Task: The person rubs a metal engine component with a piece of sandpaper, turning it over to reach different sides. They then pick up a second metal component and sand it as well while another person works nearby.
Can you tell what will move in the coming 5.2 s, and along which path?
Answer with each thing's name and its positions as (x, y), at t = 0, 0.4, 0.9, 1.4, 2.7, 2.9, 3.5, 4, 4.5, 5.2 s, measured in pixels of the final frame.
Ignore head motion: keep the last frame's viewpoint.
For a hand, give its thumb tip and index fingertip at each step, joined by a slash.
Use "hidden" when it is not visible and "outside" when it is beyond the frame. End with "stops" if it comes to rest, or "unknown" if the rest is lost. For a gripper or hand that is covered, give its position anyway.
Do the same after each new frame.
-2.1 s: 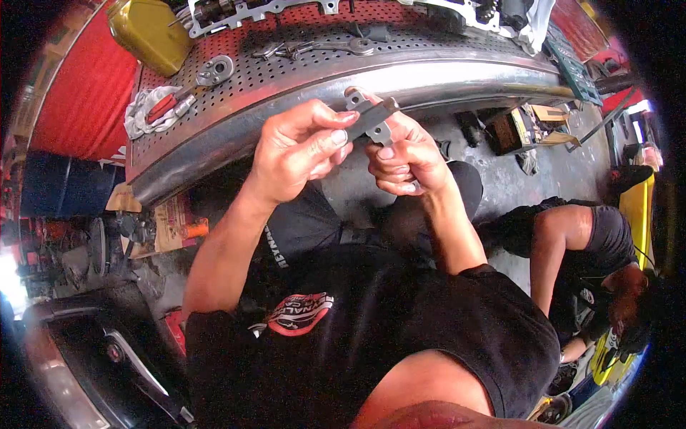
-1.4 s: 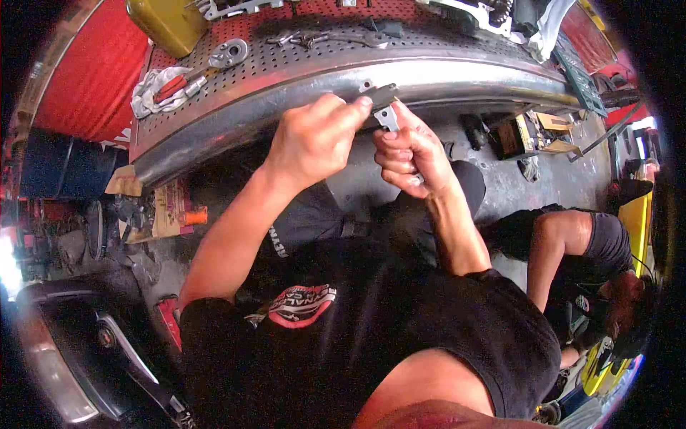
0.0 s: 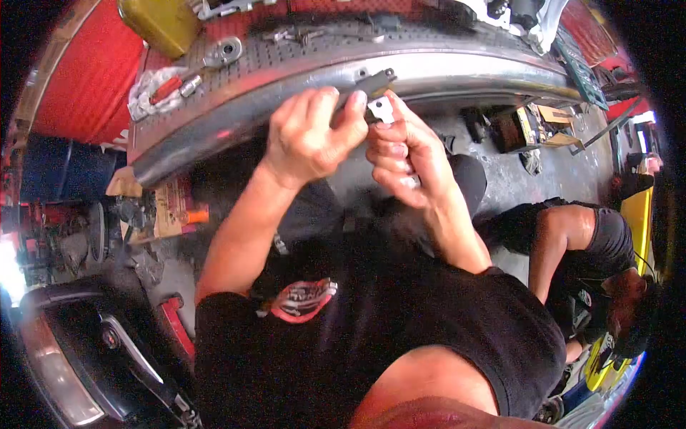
silver camshaft bearing cap: (375, 99) (382, 113) (383, 105) (391, 72) (351, 82) (357, 73) (340, 96) (360, 80) (355, 93) (418, 108)
dark gray sandpaper roll: (366, 88) (312, 69) (370, 114) (373, 69) (188, 68) (288, 146) (309, 161) (341, 78) (344, 77) (416, 107)
left hand: (351, 115)/(362, 104) (298, 95)/(302, 82) (352, 117)/(355, 109) (353, 86)/(382, 73) (197, 86)/(172, 77) (278, 163)/(278, 101) (288, 174)/(317, 114) (319, 105)/(334, 87) (323, 99)/(336, 87) (396, 117)/(397, 95)
right hand: (381, 129)/(370, 91) (399, 153)/(369, 100) (407, 141)/(362, 80) (404, 104)/(375, 55) (369, 117)/(344, 70) (375, 111)/(343, 55) (368, 143)/(325, 77) (377, 116)/(345, 57) (365, 126)/(343, 68) (427, 155)/(406, 83)

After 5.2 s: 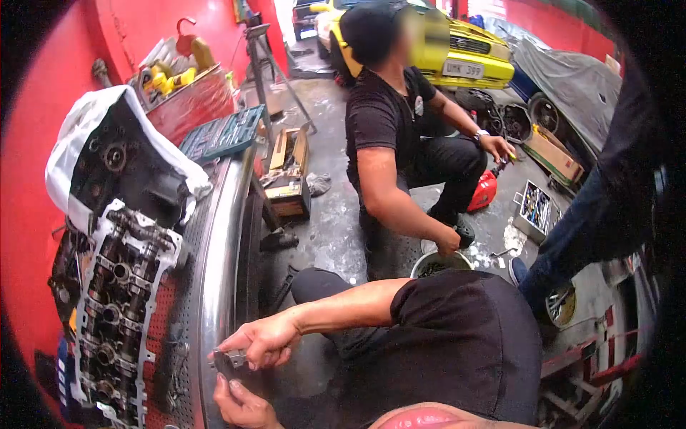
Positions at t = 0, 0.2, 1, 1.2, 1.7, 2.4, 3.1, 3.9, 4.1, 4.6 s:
silver camshaft bearing cap: (228, 363) (230, 362) (249, 368) (234, 367) (169, 348) hidden hidden (61, 185) (122, 144) (183, 172)
dark gray sandpaper roll: (226, 368) (231, 368) (244, 367) (232, 367) (203, 368) hidden hidden (78, 201) (121, 150) (194, 182)
left hand: (230, 383)/(218, 377) (237, 380)/(235, 373) (248, 375)/(243, 373) (234, 375)/(231, 374) (203, 374)/(221, 394) unknown
right hand: (258, 368)/(213, 361) (247, 374)/(217, 363) (268, 383)/(246, 370) (252, 381)/(223, 358) (169, 354)/(184, 355) unknown

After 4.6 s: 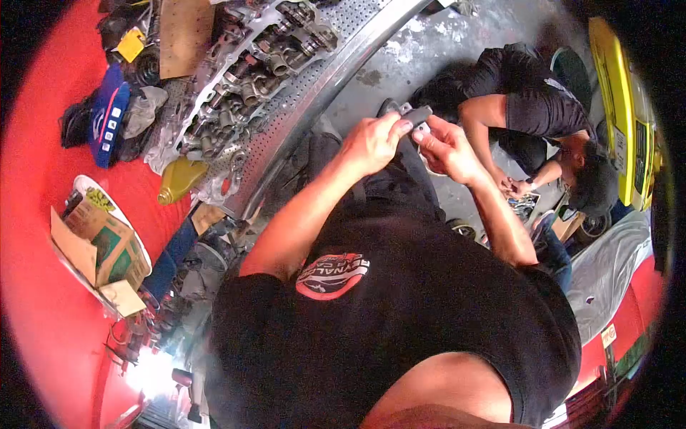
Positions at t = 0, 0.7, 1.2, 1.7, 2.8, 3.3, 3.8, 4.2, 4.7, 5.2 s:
silver camshaft bearing cap: (416, 123) (416, 82) (413, 94) (422, 122) (408, 122) hidden hidden hidden hidden hidden
dark gray sandpaper roll: (414, 117) (415, 80) (413, 87) (421, 120) (408, 116) hidden hidden hidden hidden hidden
left hand: (408, 125)/(395, 126) (408, 84)/(404, 90) (410, 92)/(404, 92) (416, 124)/(409, 118) (404, 122)/(395, 117) (342, 144)/(352, 137) (361, 273)/(364, 274) (375, 203)/(379, 194) (348, 171)/(353, 156) (309, 238)/(317, 233)
right hand: (416, 133)/(415, 135) (415, 88)/(412, 85) (409, 100)/(410, 94) (422, 126)/(421, 128) (405, 134)/(409, 111) (463, 167)/(472, 160) (475, 268)/(484, 272) (475, 293)/(484, 297) (473, 265)/(483, 265) (461, 239)/(470, 233)

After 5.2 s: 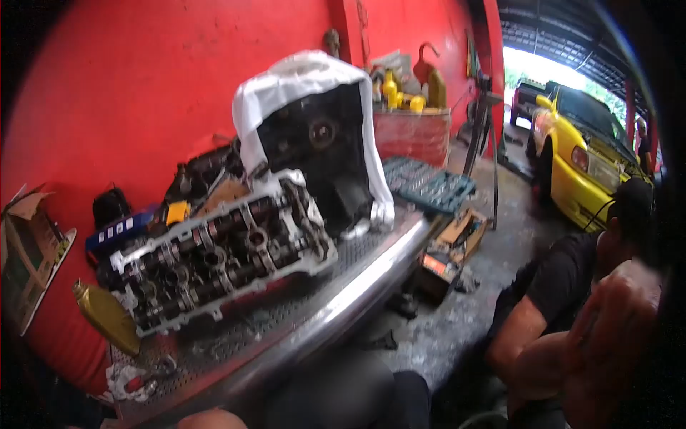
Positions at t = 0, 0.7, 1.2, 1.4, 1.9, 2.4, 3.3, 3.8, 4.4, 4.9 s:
silver camshaft bearing cap: hidden (385, 385) (372, 382) (370, 382) (361, 392) (350, 393) (350, 388) (355, 393) (361, 391) (349, 367)
dark gray sandpaper roll: hidden (379, 377) (367, 378) (365, 378) (352, 391) (339, 391) (342, 384) (350, 390) (357, 388) (343, 364)
left hand: (108, 356)/(123, 331) (373, 384)/(367, 382) (364, 386)/(356, 387) (362, 386)/(354, 383) (353, 398)/(345, 392) (334, 395)/(329, 391) (336, 389)/(331, 384) (343, 395)/(340, 402) (348, 388)/(353, 404) (340, 371)/(334, 367)
right hand: (624, 359)/(627, 319) (386, 393)/(380, 382) (374, 386)/(371, 391) (373, 385)/(370, 389) (365, 394)/(360, 400) (351, 397)/(346, 386) (349, 393)/(349, 382) (354, 398)/(351, 387) (362, 396)/(357, 381) (348, 376)/(348, 364)

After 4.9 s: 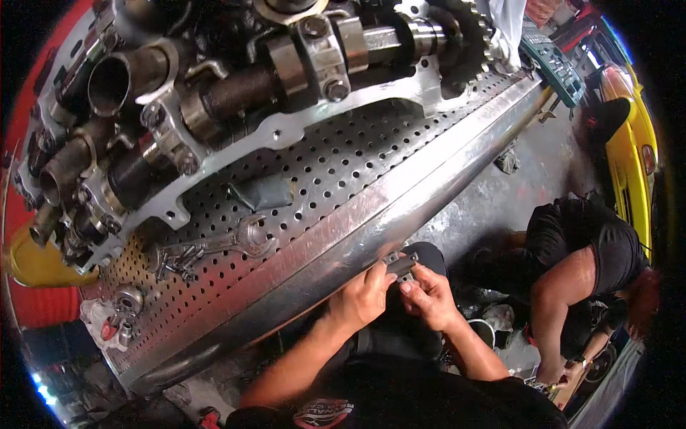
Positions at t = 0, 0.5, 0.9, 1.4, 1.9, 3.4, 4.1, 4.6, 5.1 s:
silver camshaft bearing cap: (402, 268) (433, 309) (418, 328) (421, 309) (429, 306) (409, 294) hidden hidden (614, 344)
dark gray sandpaper roll: (398, 266) (428, 301) (414, 331) (418, 301) (420, 308) (407, 291) hidden hidden (607, 333)
left hand: (391, 276)/(384, 268) (417, 305)/(406, 305) (407, 338)/(400, 348) (409, 309)/(397, 307) (408, 318)/(404, 308) (404, 300)/(393, 290) unknown
right hand: (402, 287)/(399, 258) (432, 320)/(424, 308) (418, 339)/(411, 321) (423, 318)/(410, 314) (435, 313)/(423, 304) (409, 316)/(400, 303) unknown

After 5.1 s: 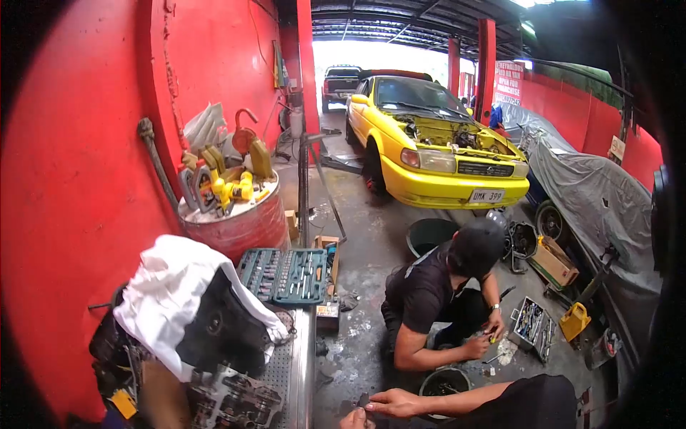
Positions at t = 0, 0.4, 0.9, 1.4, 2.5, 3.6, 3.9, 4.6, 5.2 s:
silver camshaft bearing cap: (362, 405) (381, 414) outside outside outside (394, 359) (399, 371) (392, 356) (489, 386)
dark gray sandpaper roll: (361, 403) (379, 413) outside outside outside (372, 369) (392, 379) (374, 360) (469, 388)
left hand: (366, 413)/(363, 410) (381, 428)/outside outside outside outside (377, 374)/(372, 377) (390, 374)/(398, 397) (375, 369)/(368, 382) (473, 391)/(457, 401)
right hand: (368, 406)/(370, 407) (390, 424)/(392, 420) outside outside outside (415, 367)/(396, 365) (417, 379)/(400, 376) (405, 368)/(391, 371) (497, 396)/(483, 395)

